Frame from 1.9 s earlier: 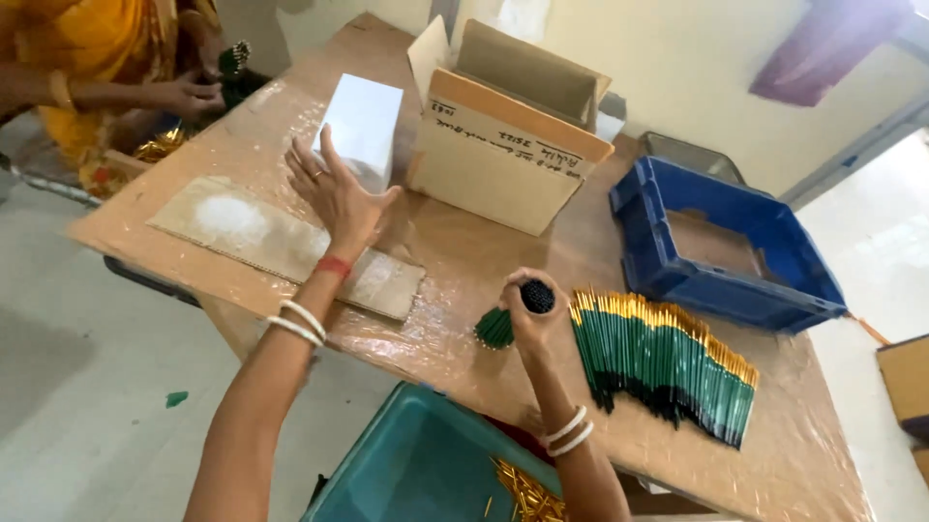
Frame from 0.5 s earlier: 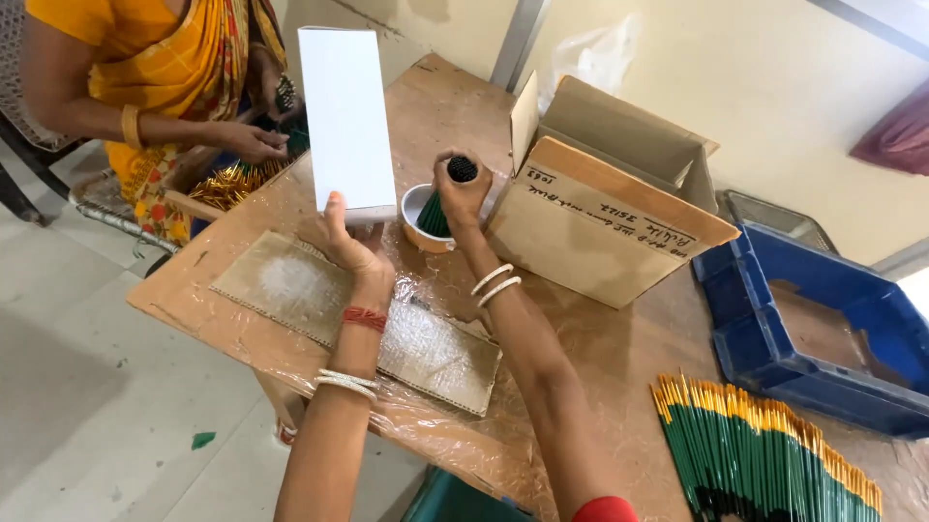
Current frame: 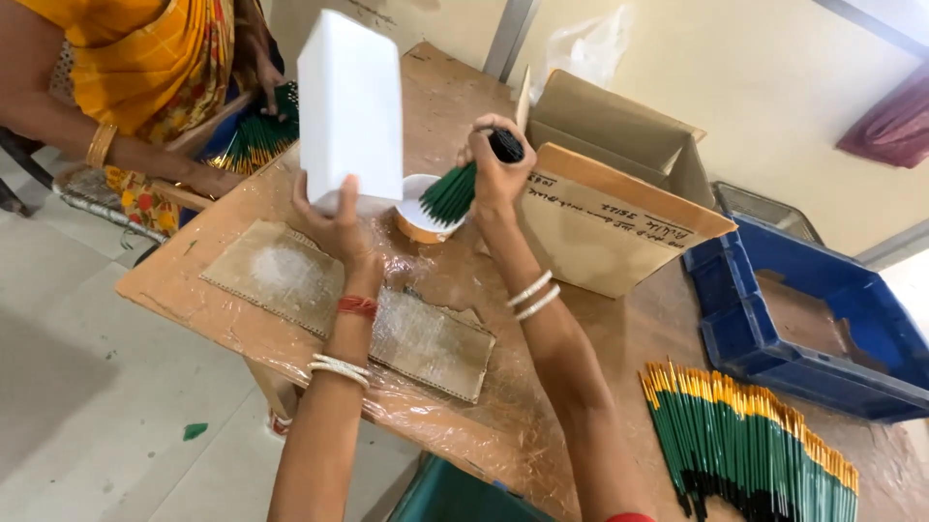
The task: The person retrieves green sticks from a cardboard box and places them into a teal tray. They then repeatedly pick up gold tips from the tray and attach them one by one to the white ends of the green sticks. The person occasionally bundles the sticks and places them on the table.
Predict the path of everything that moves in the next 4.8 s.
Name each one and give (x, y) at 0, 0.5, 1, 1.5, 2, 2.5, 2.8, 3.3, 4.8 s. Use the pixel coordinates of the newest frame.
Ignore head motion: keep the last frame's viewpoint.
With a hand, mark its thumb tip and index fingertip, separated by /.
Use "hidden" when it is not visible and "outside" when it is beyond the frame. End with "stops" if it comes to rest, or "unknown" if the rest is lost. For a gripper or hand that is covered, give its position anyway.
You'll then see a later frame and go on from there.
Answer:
white box: (351, 113) (441, 220) (441, 220) hidden hidden hidden hidden hidden hidden
bundle of green sticks: (467, 180) (473, 295) (435, 360) outside outside outside outside outside outside
left hand: (344, 181)/(304, 174) (421, 237)/(360, 191) (348, 367)/(337, 303) outside outside outside outside outside outside
right hand: (472, 133)/(477, 125) (470, 249)/(475, 242) (420, 319)/(420, 314) outside outside outside outside outside outside

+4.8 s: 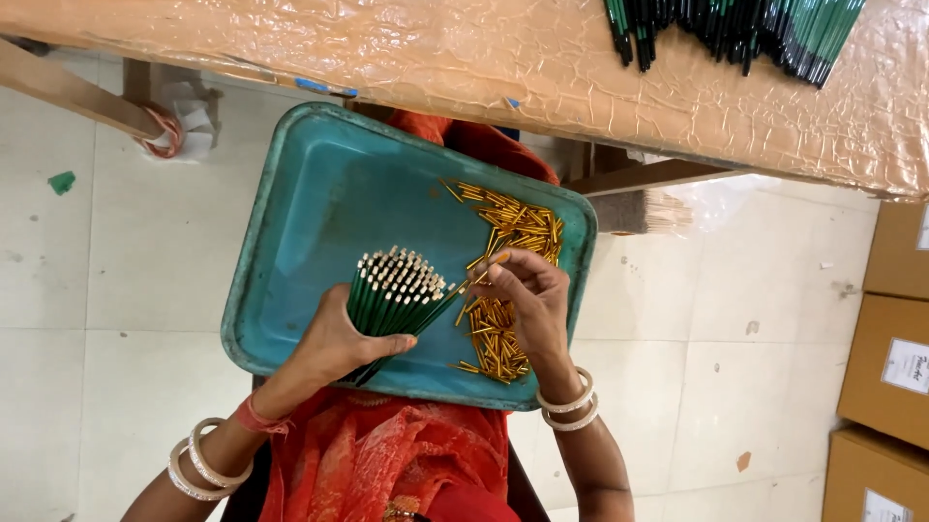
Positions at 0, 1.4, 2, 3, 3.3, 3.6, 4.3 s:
bundle of green sticks: (386, 304) (358, 289) (373, 303) (379, 301) (379, 299) (387, 292) (396, 330)
green stick with gold tip: (421, 322) (408, 317) (415, 316) (413, 323) (412, 321) (417, 312) (279, 267)
left hand: (412, 341)/(403, 317) (386, 312)/(378, 289) (401, 333)/(404, 297) (405, 338)/(410, 291) (403, 335)/(410, 287) (406, 330)/(410, 282) (421, 356)/(416, 335)
right hand: (494, 269)/(491, 260) (451, 202)/(446, 187) (472, 262)/(469, 251) (471, 273)/(471, 266) (472, 273)/(473, 265) (459, 280)/(460, 272) (495, 339)/(491, 325)

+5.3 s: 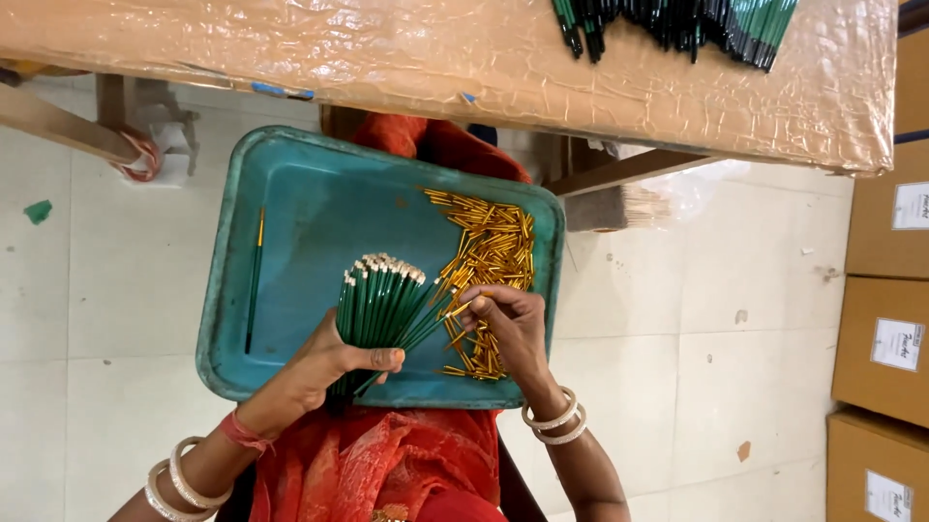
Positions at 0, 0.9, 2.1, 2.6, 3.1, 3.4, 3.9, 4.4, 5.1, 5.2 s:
bundle of green sticks: (374, 319) (350, 295) (353, 319) (353, 317) (364, 318) (351, 323) (356, 322) (380, 331) stops
green stick with gold tip: (421, 335) (265, 259) stops
green stick with gold tip: hidden hidden (410, 325) (411, 326) (398, 332) (391, 335) (404, 318) (361, 283) (300, 234) (300, 234)
left hand: (402, 356)/(396, 341) (337, 316)/(336, 285) (383, 349)/(377, 340) (377, 350)/(376, 340) (376, 353)/(366, 325) (350, 340)/(345, 314) (383, 360)/(369, 352) (357, 355)/(363, 322) (396, 362)/(396, 358) (392, 357)/(394, 352)
right hand: (474, 296)/(464, 296) (454, 241)/(451, 226) (480, 288)/(472, 282) (476, 289)/(470, 287) (458, 290)/(445, 291) (448, 292)/(434, 281) (458, 283)/(452, 276) (429, 293)/(429, 286) (507, 278)/(495, 265) (509, 285)/(496, 268)

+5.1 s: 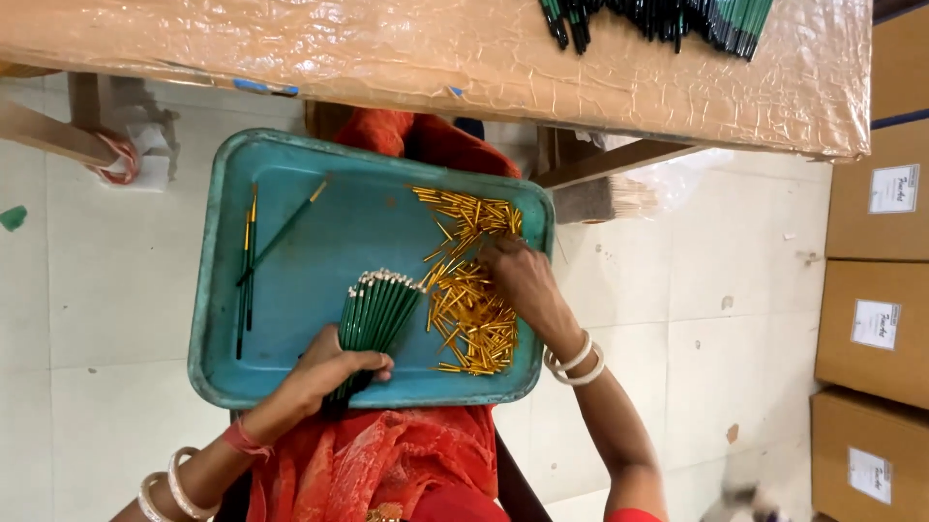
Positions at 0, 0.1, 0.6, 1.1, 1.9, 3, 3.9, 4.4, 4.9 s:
bundle of green sticks: (370, 331) (370, 328) (370, 322) (359, 319) (369, 330) (355, 320) (367, 325) (343, 306) (302, 284)
green stick with gold tip: hidden hidden hidden hidden (409, 333) (265, 281) stops
green stick with gold tip: hidden hidden hidden hidden hidden hidden (401, 315) (378, 315) (301, 240)
left hand: (384, 360)/(385, 356) (380, 355)/(382, 350) (386, 344)/(390, 333) (384, 344)/(378, 344) (388, 367)/(382, 361) (379, 356)/(359, 359) (389, 365)/(378, 360) (359, 325)/(339, 314) (343, 303)/(335, 294)
right hand: (492, 271)/(481, 258) (495, 278)/(482, 261) (476, 289)/(471, 279) (463, 285)/(461, 278) (465, 286)/(468, 282) (456, 269)/(467, 249) (437, 280)/(449, 261) (420, 282)/(430, 269) (431, 316)/(443, 302)

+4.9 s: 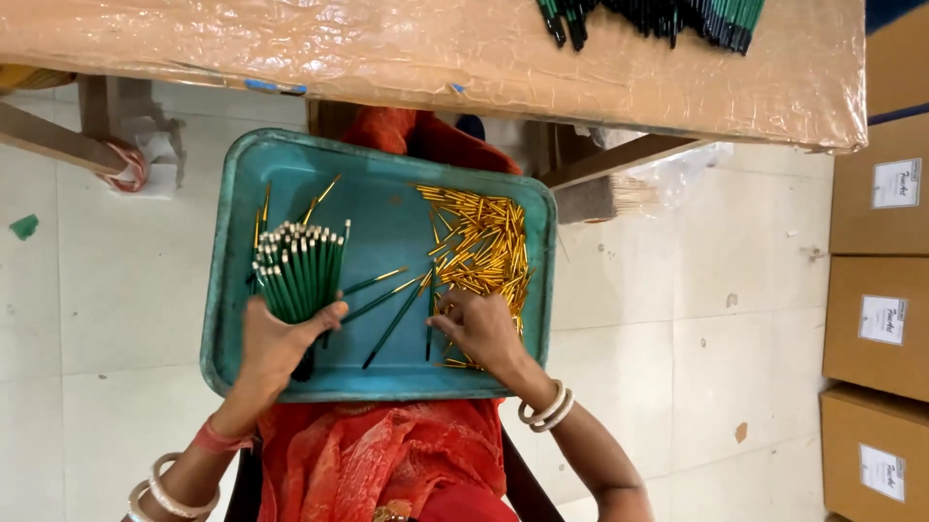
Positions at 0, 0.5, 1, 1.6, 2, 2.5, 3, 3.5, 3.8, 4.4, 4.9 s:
bundle of green sticks: (302, 287) (347, 298) (362, 305) (356, 323) (333, 294) (239, 296) (315, 319) (338, 321) (338, 319) (313, 291) (366, 320)
green stick with gold tip: hidden hidden hidden hidden hidden hidden (385, 310) (405, 318) (402, 317) (362, 243) hidden
left hand: (342, 306)/(334, 296) (381, 312)/(381, 310) (394, 327)/(392, 321) (387, 354)/(382, 343) (334, 314)/(319, 288) (289, 307)/(283, 299) (352, 347)/(350, 343) (368, 357)/(363, 351) (372, 352)/(362, 346) (356, 318)/(335, 307) (388, 348)/(384, 340)
right hand: (430, 318)/(442, 304) (429, 293)/(436, 295) (432, 288)/(425, 276) (450, 274)/(453, 264) (419, 269)/(419, 249) (419, 274)/(398, 263) (435, 281)/(428, 266) (453, 279)/(453, 268) (442, 281)/(445, 273) (455, 291)/(450, 279) (472, 288)/(464, 278)

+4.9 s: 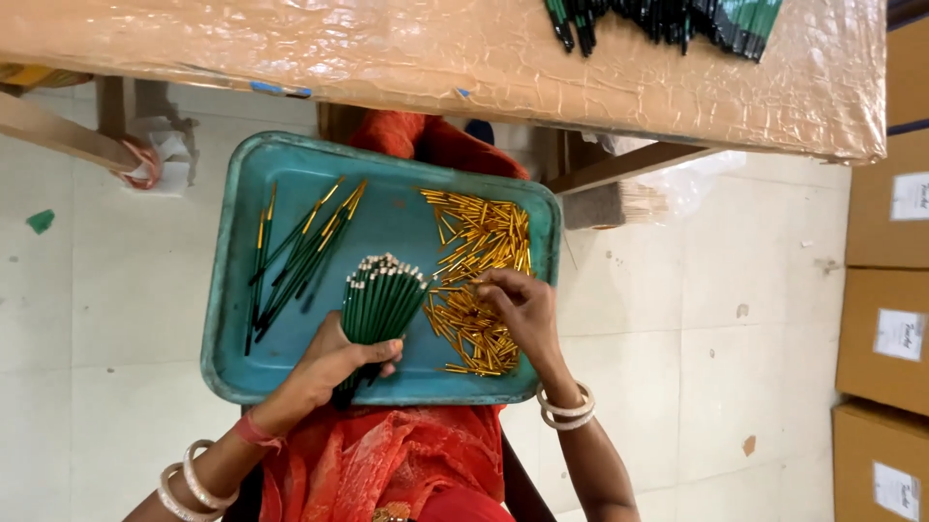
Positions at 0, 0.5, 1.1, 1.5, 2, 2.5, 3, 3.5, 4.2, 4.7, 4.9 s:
bundle of green sticks: (377, 316) (370, 315) (368, 320) (385, 316) (312, 257) (337, 296) (379, 309) (360, 291) (345, 301) (377, 303) (370, 300)
green stick with gold tip: hidden (418, 321) (428, 319) (441, 299) hidden hidden hidden hidden hidden hidden hidden
green stick with gold tip: hidden hidden hidden hidden hidden hidden (422, 299) (408, 305) (313, 274) stops
left hand: (398, 345)/(394, 337) (397, 348)/(391, 345) (397, 352)/(390, 349) (393, 336)/(384, 313) (339, 287)/(310, 280) (368, 321)/(364, 319) (401, 344)/(379, 346) (390, 323)/(379, 315) (386, 323)/(378, 303) (397, 337)/(388, 337) (398, 330)/(392, 325)
right hand: (484, 287)/(477, 277) (486, 284)/(479, 276) (475, 284)/(467, 279) (458, 288)/(452, 284) (477, 302)/(461, 288) (468, 285)/(464, 280) (467, 268)/(466, 265) (454, 278)/(455, 275) (461, 300)/(463, 288) (480, 306)/(474, 295) (485, 299)/(478, 290)

